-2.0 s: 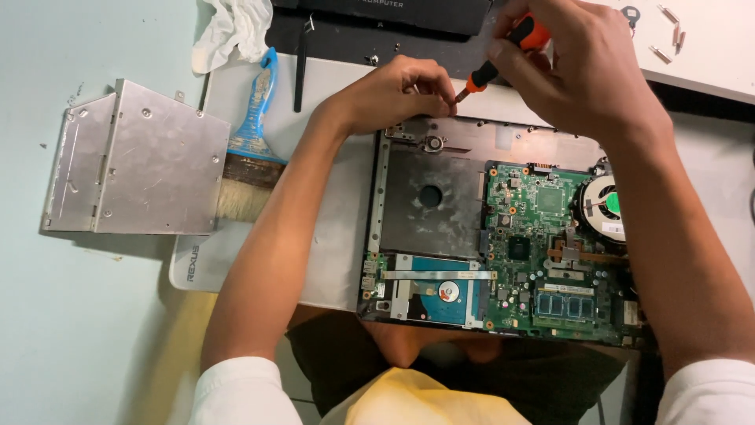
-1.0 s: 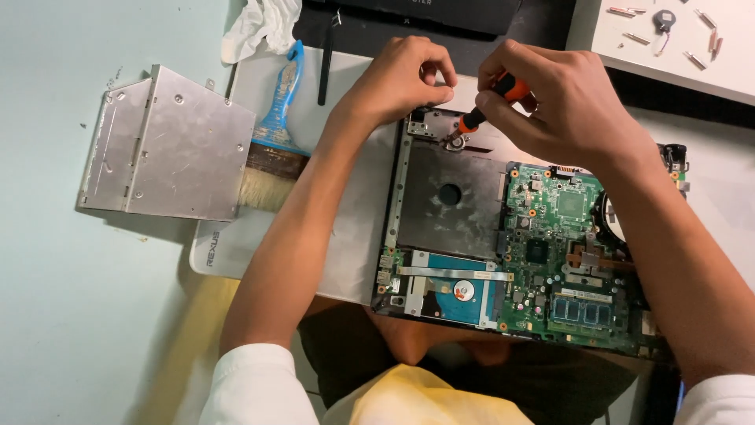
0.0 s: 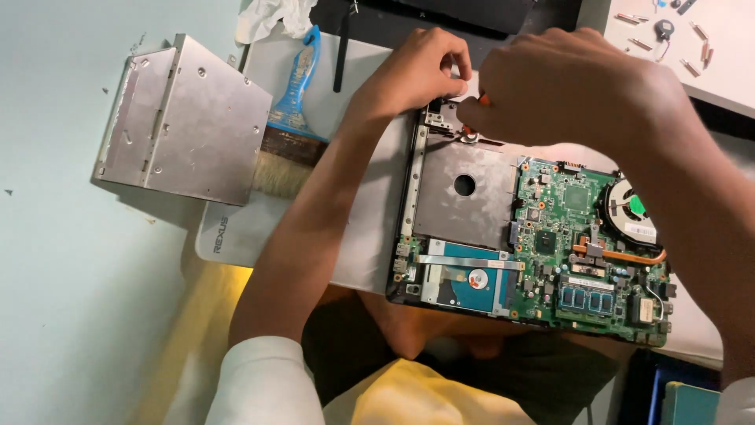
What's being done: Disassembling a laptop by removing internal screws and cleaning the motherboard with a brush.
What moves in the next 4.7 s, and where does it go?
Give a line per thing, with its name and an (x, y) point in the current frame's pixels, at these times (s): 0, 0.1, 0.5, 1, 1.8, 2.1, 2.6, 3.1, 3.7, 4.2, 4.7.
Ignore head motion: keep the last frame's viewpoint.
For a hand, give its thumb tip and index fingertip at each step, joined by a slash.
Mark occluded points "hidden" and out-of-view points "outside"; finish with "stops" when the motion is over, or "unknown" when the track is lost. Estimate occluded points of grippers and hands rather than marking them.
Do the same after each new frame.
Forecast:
orange and black screwdriver: (484, 103) (473, 120) (479, 103) (469, 122) (498, 85) (496, 105) (503, 99) (496, 99) (501, 91) (486, 98) (499, 94)
left hand: (458, 88)/(463, 80) (457, 85)/(462, 80) (457, 88)/(461, 79) (456, 87)/(461, 78) (457, 83)/(459, 76) (463, 87)/(463, 78) (462, 92)/(469, 77) (454, 73)/(467, 75) (464, 78)/(467, 81) stops
right hand: (483, 107)/(531, 130) (474, 103)/(527, 103) (479, 122)/(496, 113) (488, 109)/(525, 120) (471, 61)/(511, 96) (501, 120)/(503, 105) (494, 111)/(505, 87) (485, 93)/(511, 95) (464, 118)/(486, 70) (469, 69)/(500, 82) (486, 109)/(470, 77)

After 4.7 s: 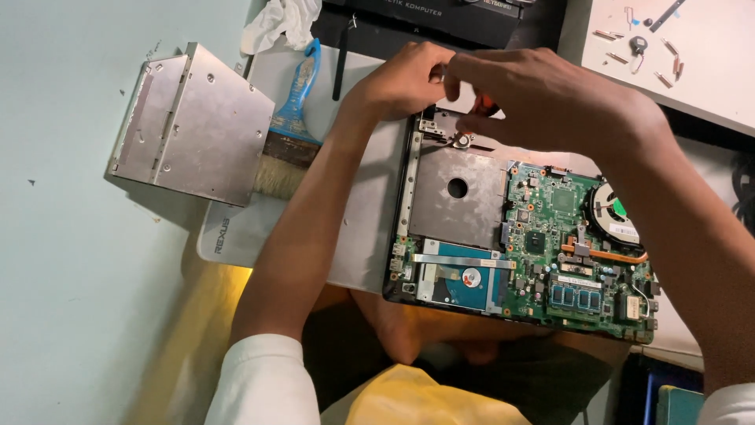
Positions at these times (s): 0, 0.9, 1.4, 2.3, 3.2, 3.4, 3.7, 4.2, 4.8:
orange and black screwdriver: (483, 106) (474, 95) (482, 96) (542, 74) (506, 114) (502, 114) stops
small round laptop speaker: (462, 141) (462, 141) (462, 141) (462, 141) (462, 141) (460, 143) (459, 141) (458, 132) (455, 126)
left hand: (447, 93)/(450, 98) (460, 103)/(452, 92) (442, 91)/(451, 92) (468, 95)/(466, 91) (464, 141)/(471, 126) (454, 147)/(450, 137) (459, 150)/(457, 138) (459, 148)/(456, 140) (453, 123)/(460, 123)
right hand: (472, 120)/(455, 90) (446, 101)/(481, 80) (480, 118)/(478, 80) (537, 78)/(552, 60) (511, 125)/(512, 106) (508, 125)/(506, 106) stops

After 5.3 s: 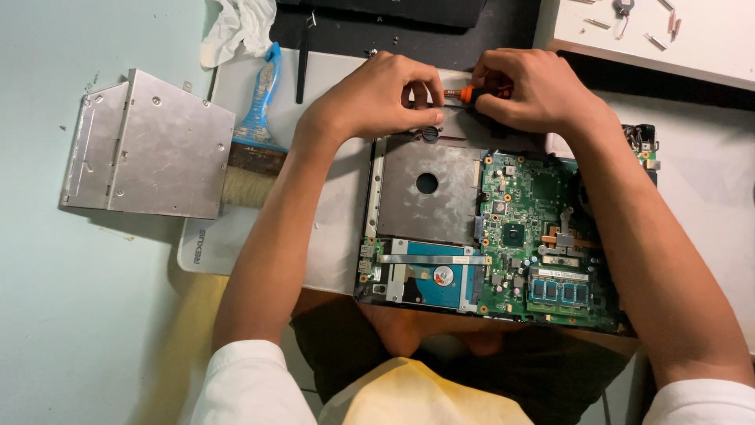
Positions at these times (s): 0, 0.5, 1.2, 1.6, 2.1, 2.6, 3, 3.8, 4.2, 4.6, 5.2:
small round laptop speaker: (432, 120) (418, 105) (409, 79) (419, 96) (429, 121) (429, 125) (429, 125) (422, 109) (421, 107) (412, 102) (410, 95)
left hand: (437, 119)/(434, 110) (423, 108)/(433, 102) (404, 76)/(418, 76) (421, 96)/(436, 93) (424, 131)/(423, 114) (416, 121)/(408, 122) (420, 124)/(417, 119) (412, 101)/(408, 107) (412, 97)/(406, 104) (401, 91)/(396, 97) (399, 75)/(393, 81)

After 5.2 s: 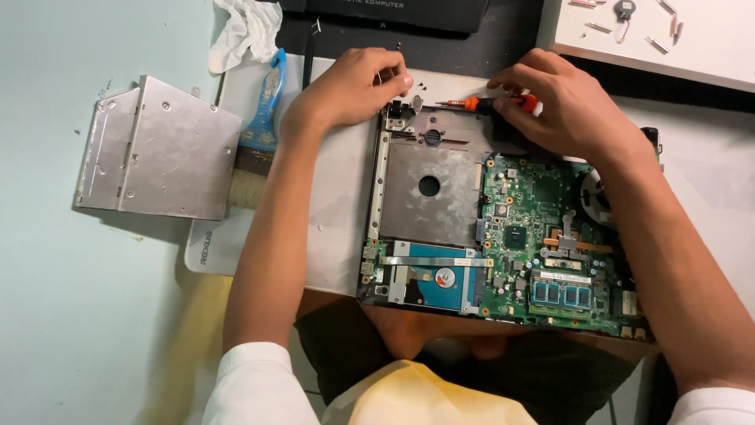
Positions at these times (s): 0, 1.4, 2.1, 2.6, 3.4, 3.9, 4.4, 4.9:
blue-handled paintbrush: (258, 130) (258, 130) (258, 130) (258, 130) (258, 130) (284, 147) (277, 131) (268, 145)
left hand: (404, 81)/(398, 87) (364, 16)/(355, 16) (415, 93)/(408, 91) (394, 37)/(366, 61) (407, 28)/(371, 63) (293, 81)/(273, 54) (286, 55)/(272, 53) (190, 230)/(137, 235)

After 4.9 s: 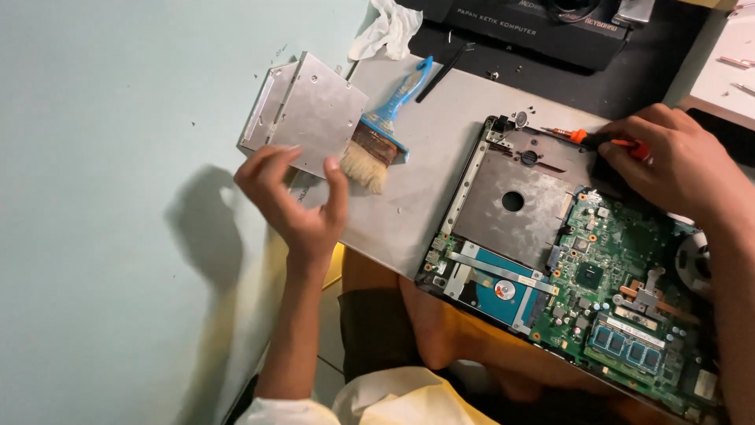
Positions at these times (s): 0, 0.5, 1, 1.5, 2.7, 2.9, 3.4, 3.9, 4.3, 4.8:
blue-handled paintbrush: (385, 119) (385, 119) (407, 128) (537, 100) (577, 111) (574, 99) (601, 99) (564, 98) (624, 93) (549, 121)
small round laptop speaker: (520, 119) (520, 119) (520, 119) hidden hidden (522, 101) (524, 100) (526, 98) (514, 93) (516, 97)
silver metal optical drive: (304, 116) (321, 130) (318, 142) (305, 113) stops
left hand: (327, 163)/(298, 150) (329, 181)/(318, 185) (320, 192)/(299, 191) (336, 224)/(288, 212) (517, 100)/(532, 96) (517, 93)/(528, 93) (511, 93)/(522, 75) (516, 94)/(517, 71) (506, 89)/(508, 67) (505, 96)/(515, 84)
right hand: (613, 153)/(615, 134) (391, 192)/(414, 144) (406, 178)/(435, 104) (521, 153)/(552, 127) (588, 121)/(587, 96) (608, 107)/(596, 88) (596, 122)/(612, 88) (591, 121)/(592, 92) (602, 127)/(614, 87) (580, 136)/(562, 105)

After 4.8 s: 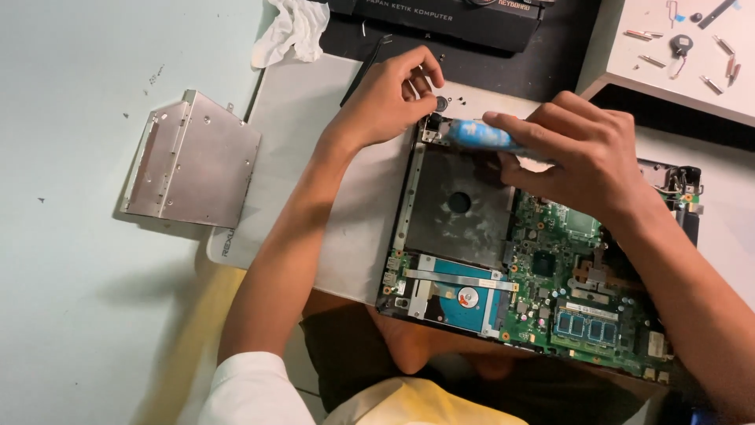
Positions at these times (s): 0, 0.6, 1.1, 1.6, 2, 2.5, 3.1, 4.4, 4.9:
blue-handled paintbrush: (478, 135) (483, 116) (534, 122) (521, 132) (557, 124) (495, 134) (656, 169) (599, 93) (526, 135)
left hand: (428, 104)/(436, 90) (429, 103)/(435, 90) (431, 105)/(440, 89) (428, 99)/(433, 91) (423, 96)/(438, 94) (422, 108)/(436, 92) (427, 65)/(422, 85) (447, 60)/(409, 75) (447, 80)/(446, 74)
right hand: (511, 142)/(488, 115) (506, 120)/(506, 101) (497, 142)/(533, 103) (491, 137)/(520, 103) (510, 131)/(556, 104) (490, 149)/(497, 122) (637, 170)/(649, 180) (570, 116)/(610, 78) (519, 161)/(527, 133)

